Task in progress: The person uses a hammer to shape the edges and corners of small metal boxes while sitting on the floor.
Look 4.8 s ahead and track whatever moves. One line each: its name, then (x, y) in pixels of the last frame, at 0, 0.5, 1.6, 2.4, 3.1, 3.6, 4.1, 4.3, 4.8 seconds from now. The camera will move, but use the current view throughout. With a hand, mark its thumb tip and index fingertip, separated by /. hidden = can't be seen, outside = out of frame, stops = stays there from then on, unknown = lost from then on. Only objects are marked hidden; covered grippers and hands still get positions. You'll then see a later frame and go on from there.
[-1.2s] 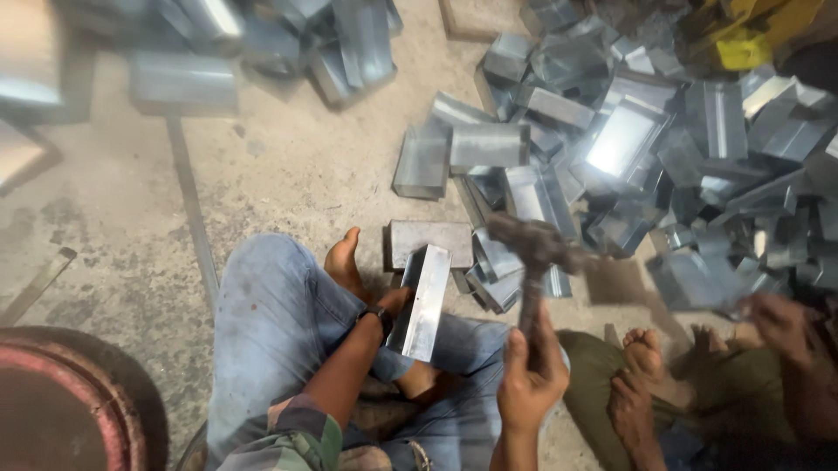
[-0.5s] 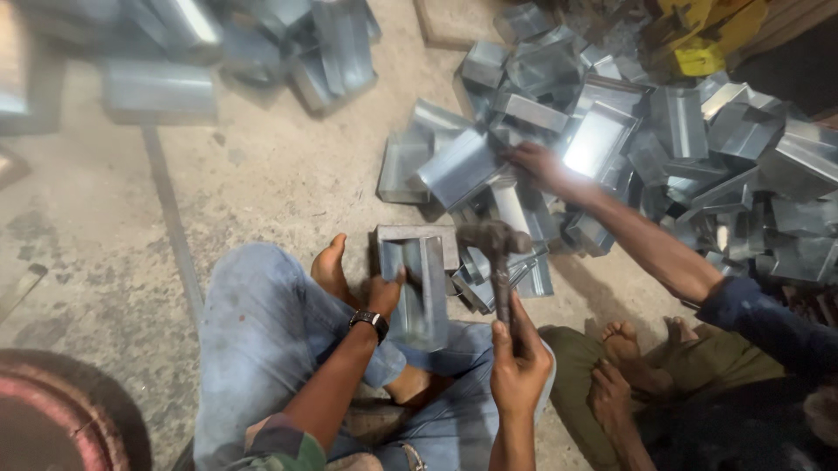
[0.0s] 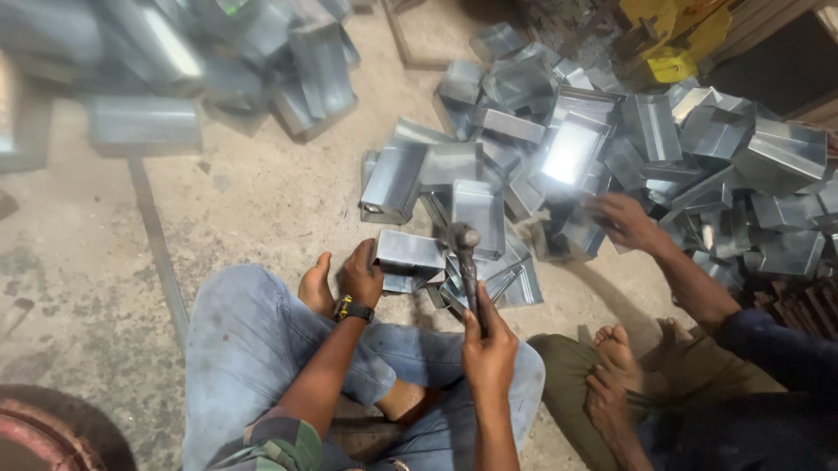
hammer: (467, 270) (543, 285) (513, 296) (458, 258) (470, 285) (467, 286) (496, 285) (487, 295) (434, 294)
small sheet-metal box: (409, 259) (401, 268) (410, 265) (409, 251) (398, 259) (405, 265) (373, 224) outside hidden
left hand: (370, 265)/(374, 240) (408, 261)/(413, 252) (409, 260)/(414, 247) (398, 254)/(401, 237) (407, 256)/(411, 242) (361, 271)/(363, 238) (343, 232)/(343, 223) (234, 36)/(202, 40) (340, 179)/(325, 168)
right hand: (477, 312)/(494, 285) (529, 334)/(554, 312) (496, 338)/(515, 316) (469, 303)/(478, 272) (461, 324)/(474, 301) (462, 323)/(476, 300) (477, 306)/(476, 308) (471, 309)/(474, 306) (432, 324)/(436, 322)

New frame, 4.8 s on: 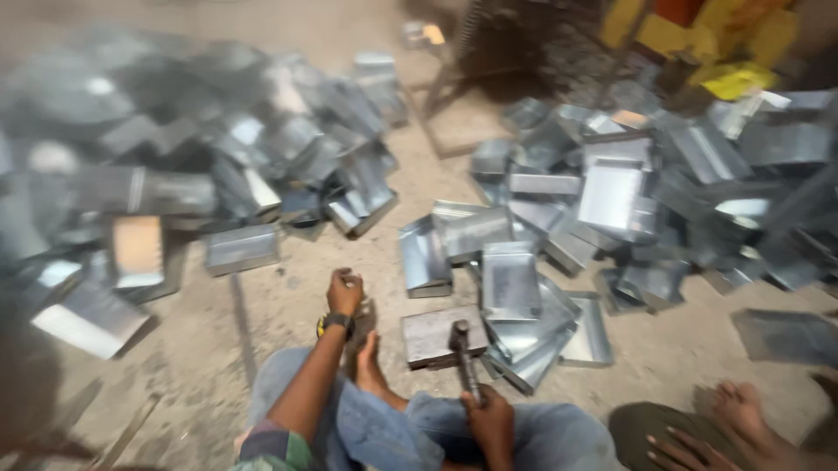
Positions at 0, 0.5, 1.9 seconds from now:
hammer: (466, 364) (471, 373) (507, 380)
small sheet-metal box: (509, 280) (509, 280) (440, 341)
left hand: (361, 270)/(349, 265) (494, 311)/(478, 315) (406, 336)/(408, 326)
right hand: (467, 396)/(475, 393) (464, 402)/(469, 389) (491, 395)/(495, 398)

